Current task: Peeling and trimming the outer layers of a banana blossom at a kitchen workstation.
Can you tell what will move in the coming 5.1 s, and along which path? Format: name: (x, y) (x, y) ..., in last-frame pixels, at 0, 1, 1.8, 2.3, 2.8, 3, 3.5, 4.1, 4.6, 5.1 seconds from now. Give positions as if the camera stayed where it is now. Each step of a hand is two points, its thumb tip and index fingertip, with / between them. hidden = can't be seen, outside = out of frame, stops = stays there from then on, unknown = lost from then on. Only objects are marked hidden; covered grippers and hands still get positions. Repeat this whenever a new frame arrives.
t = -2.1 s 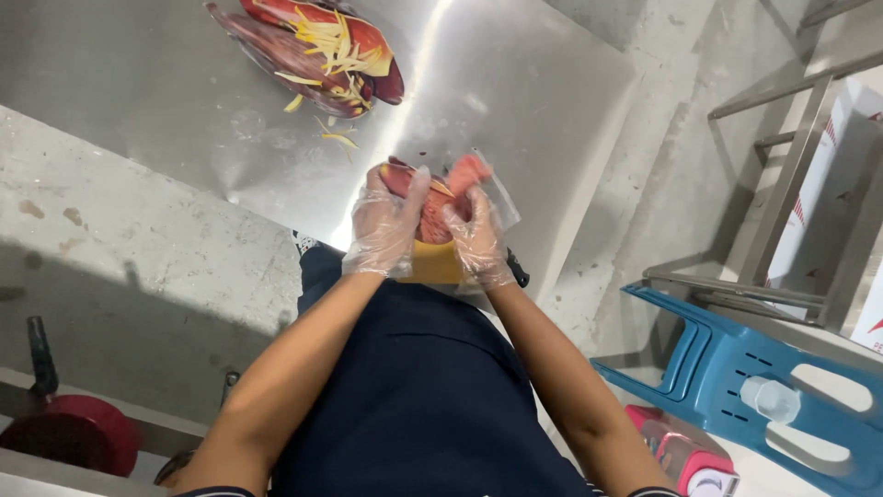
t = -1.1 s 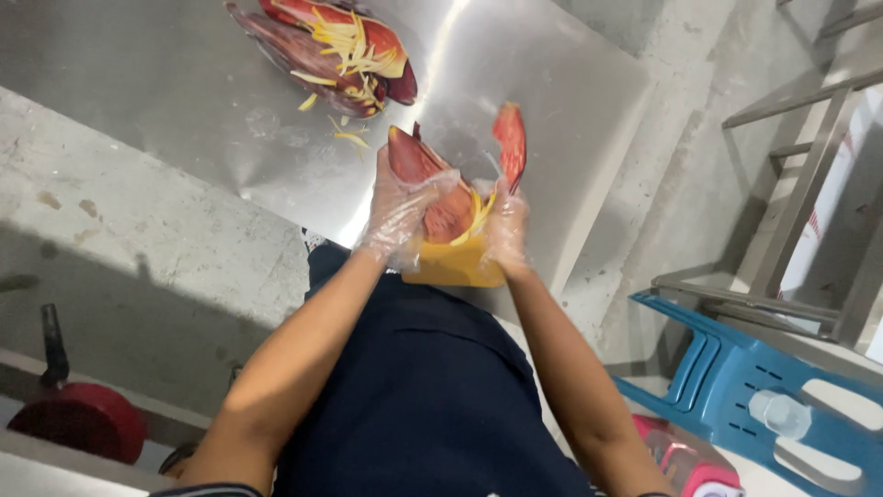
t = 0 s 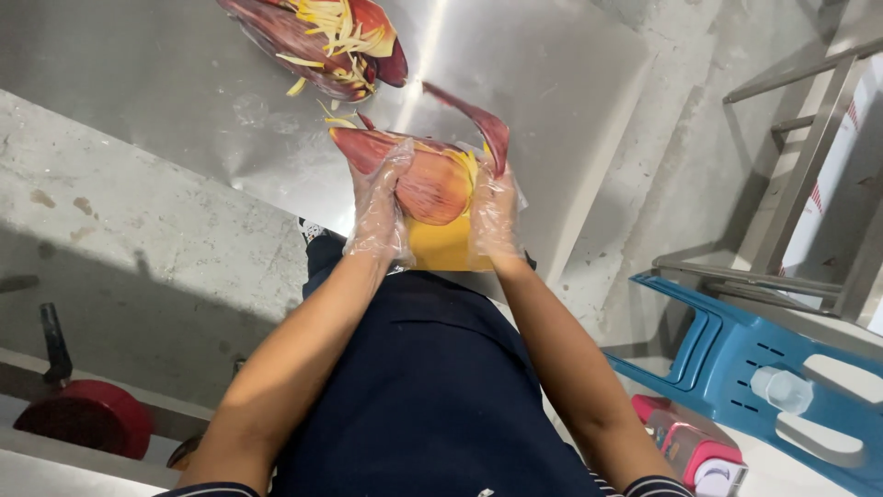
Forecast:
banana blossom: (411, 174) (416, 172) (430, 175) (435, 176) (443, 192) (436, 199) (420, 205) (413, 203) (417, 190) (411, 183)
dark red blossom bracts: (483, 130) (475, 145) (506, 149) (507, 110) (535, 109) (544, 109) (443, 63) outside (319, 34) (319, 34)
left hand: (407, 157)/(365, 124) (424, 165)/(378, 110) (432, 160)/(414, 121) (443, 158)/(420, 135) (454, 189)/(422, 153) (453, 203)/(427, 166) (448, 222)/(436, 182) (439, 222)/(423, 181) (436, 199)/(411, 160) (388, 165)/(380, 149)
right hand: (486, 163)/(482, 151) (475, 175)/(477, 146) (493, 181)/(504, 143) (497, 137)/(499, 138) (527, 135)/(508, 128) (537, 132)/(514, 127) (447, 80)/(447, 81) (309, 44)/outside (448, 28)/(444, 5) (480, 209)/(481, 186)

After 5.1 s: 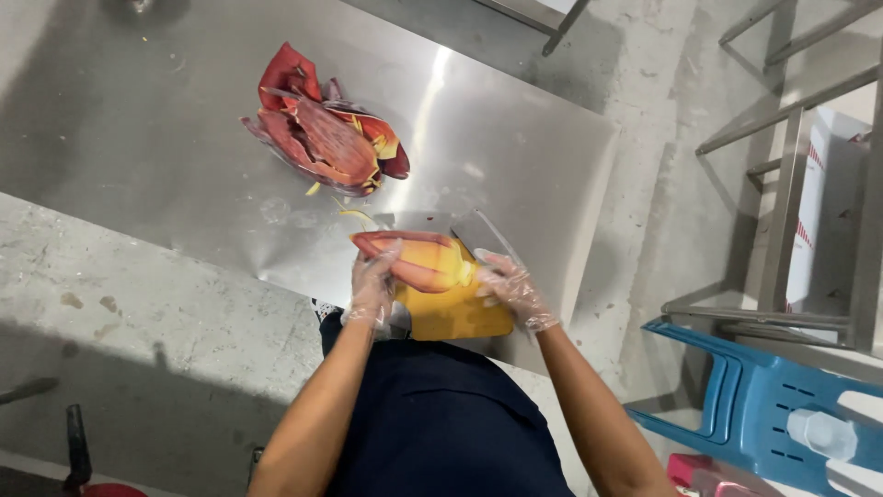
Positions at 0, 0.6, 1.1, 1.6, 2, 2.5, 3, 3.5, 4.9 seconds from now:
banana blossom: (418, 261) (417, 260) (433, 262) (425, 262) (427, 260) (425, 237) (430, 239) (405, 261) (399, 252)
cleaver with black handle: (491, 248) (491, 248) (491, 248) (487, 259) (490, 247) (474, 280) (485, 273) (510, 253) (487, 261)
left hand: (396, 248)/(387, 234) (368, 235)/(385, 215) (436, 249)/(422, 222) (444, 263)/(413, 231) (445, 280)/(420, 230) (437, 250)/(419, 216) (440, 245)/(418, 220) (407, 241)/(378, 232) (411, 254)/(377, 227)
right hand: (484, 277)/(482, 256) (464, 298)/(455, 274) (459, 291)/(473, 243) (496, 307)/(514, 270) (500, 292)/(516, 267) (499, 317)/(503, 292) (511, 310)/(513, 286) (505, 302)/(520, 279) (467, 336)/(500, 280)

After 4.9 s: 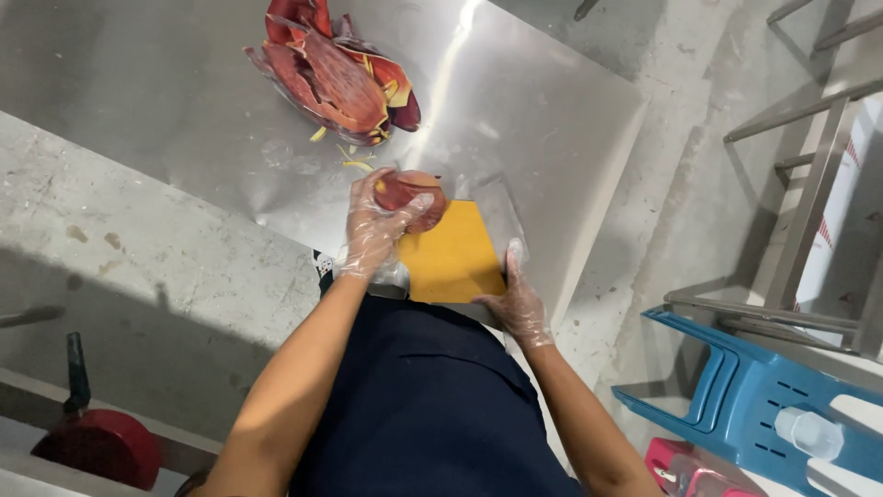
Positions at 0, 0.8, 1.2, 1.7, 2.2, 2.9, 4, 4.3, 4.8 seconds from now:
banana blossom: (413, 200) (438, 208) (465, 215) (474, 218) (463, 197) (468, 195) (459, 191) (465, 192) (459, 187)
cleaver with black handle: (502, 225) (506, 219) (544, 161) (522, 147) (508, 227) (494, 246) (484, 243) (487, 239) (477, 227)
left hand: (425, 204)/(393, 171) (466, 221)/(429, 188) (491, 233)/(458, 187) (486, 252)/(461, 184) (478, 217)/(450, 165) (515, 220)/(461, 179) (498, 206)/(447, 168) (504, 210)/(451, 167) (502, 201)/(444, 163)
right hand: (472, 297)/(513, 245) (476, 284)/(519, 245) (490, 239)/(538, 198) (488, 219)/(525, 177) (517, 304)/(524, 268) (501, 316)/(508, 282) (493, 315)/(500, 284) (493, 314)/(499, 282) (478, 303)/(487, 267)

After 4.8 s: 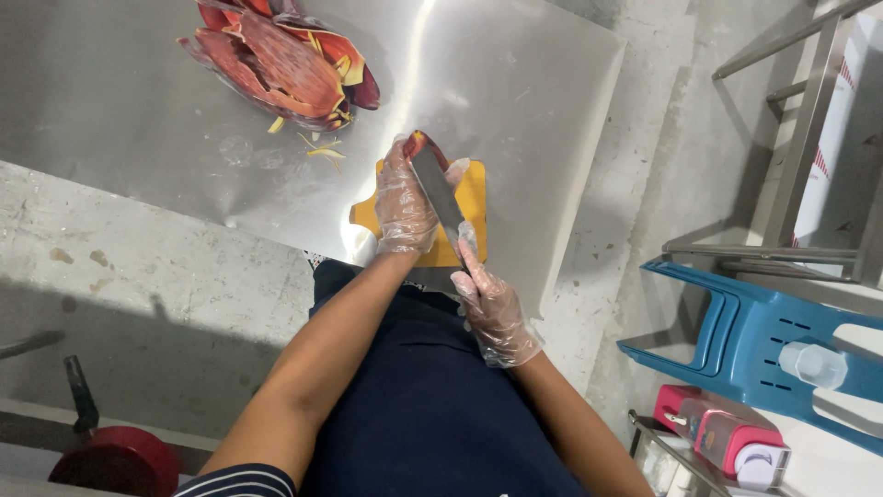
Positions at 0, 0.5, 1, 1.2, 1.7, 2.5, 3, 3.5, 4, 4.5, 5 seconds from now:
banana blossom: (419, 160) (422, 165) (422, 160) (420, 161) (421, 161) (424, 165) (426, 173) (432, 172) (432, 173) (436, 168) (434, 176)
cleaver with black handle: (441, 199) (454, 182) (445, 205) (446, 199) (444, 205) (452, 203) (460, 209) (464, 204) (482, 195) (469, 195) (482, 198)
left hand: (465, 169)/(402, 137) (432, 182)/(405, 138) (465, 175)/(406, 142) (466, 177)/(409, 143) (463, 177)/(406, 141) (462, 176)/(408, 141) (453, 188)/(416, 144) (454, 192)/(419, 137) (455, 199)/(430, 140) (461, 185)/(429, 131) (453, 202)/(427, 140)
right hand: (454, 277)/(459, 239) (466, 266)/(473, 230) (462, 281)/(468, 245) (463, 278)/(469, 243) (464, 282)/(469, 245) (468, 277)/(474, 243) (485, 272)/(483, 237) (486, 258)/(488, 229) (515, 251)/(510, 229) (487, 261)/(489, 238) (509, 255)/(511, 242)

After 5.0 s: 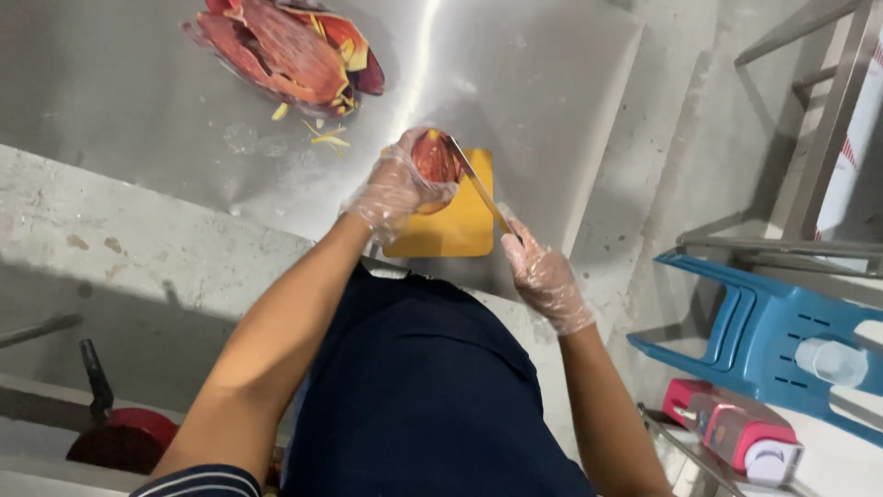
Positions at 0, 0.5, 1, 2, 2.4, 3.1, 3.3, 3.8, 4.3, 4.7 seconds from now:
banana blossom: (435, 166) (428, 169) (419, 166) (422, 176) (418, 170) (421, 184) (412, 176) (393, 174) (402, 167) (407, 172)
cleaver with black handle: (481, 189) (493, 184) (491, 150) (475, 153) stops
pink-yellow blossom bracts: hidden hidden hidden (443, 154) (440, 146) (457, 142) (480, 142) (403, 155) (455, 123) (451, 143)
left hand: (454, 193)/(428, 129) (442, 200)/(433, 139) (442, 189)/(422, 136) (437, 206)/(420, 136) (435, 206)/(408, 143) (444, 207)/(408, 153) (435, 197)/(405, 144) (410, 180)/(388, 145) (424, 173)/(403, 139) (432, 184)/(410, 149)
right hand: (511, 248)/(514, 235) (537, 226)/(528, 229) (495, 204)/(502, 182) (445, 160)/(440, 149) (442, 155)/(439, 145) (457, 140)/(437, 147) (483, 134)/(468, 132) (418, 188)/(423, 145) (445, 170)/(447, 158) (445, 186)/(447, 158)

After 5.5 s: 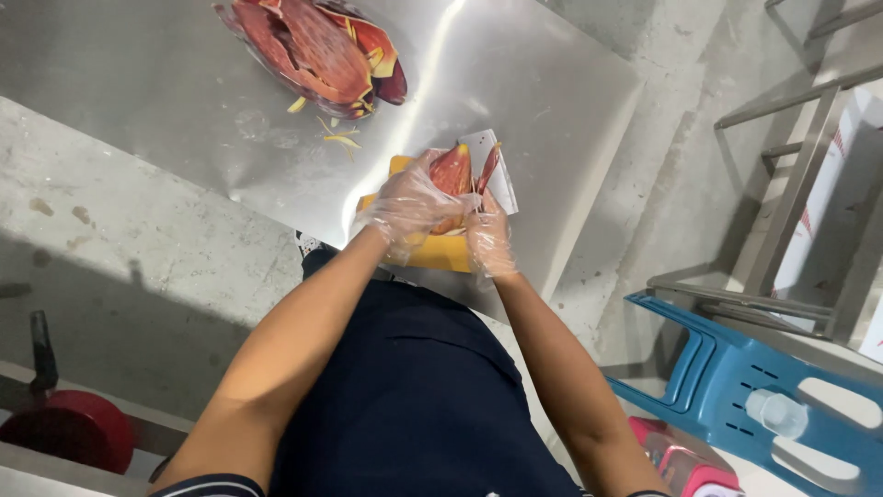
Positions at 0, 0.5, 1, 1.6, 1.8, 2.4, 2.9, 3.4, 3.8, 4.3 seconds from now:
banana blossom: (448, 186) (442, 191) (420, 183) (405, 178) (399, 175) (379, 175) (372, 186) (342, 187) (339, 186) (352, 193)
pink-yellow blossom bracts: (487, 173) (484, 177) (502, 182) (478, 161) (467, 153) (454, 145) (467, 95) (353, 12) (301, 28) (283, 14)
left hand: (476, 204)/(446, 155) (467, 208)/(444, 156) (428, 176)/(420, 142) (408, 172)/(393, 141) (397, 172)/(384, 137) (364, 166)/(358, 141) (360, 185)/(344, 164) (326, 189)/(314, 168) (329, 190)/(314, 165) (342, 213)/(328, 166)
right hand: (465, 201)/(460, 186) (466, 203)/(465, 177) (512, 208)/(504, 207) (457, 202)/(466, 169) (435, 215)/(460, 180) (437, 169)/(453, 182) (452, 119)/(450, 125) (372, 61)/(380, 32) (335, 79)/(344, 9) (409, 134)/(406, 118)

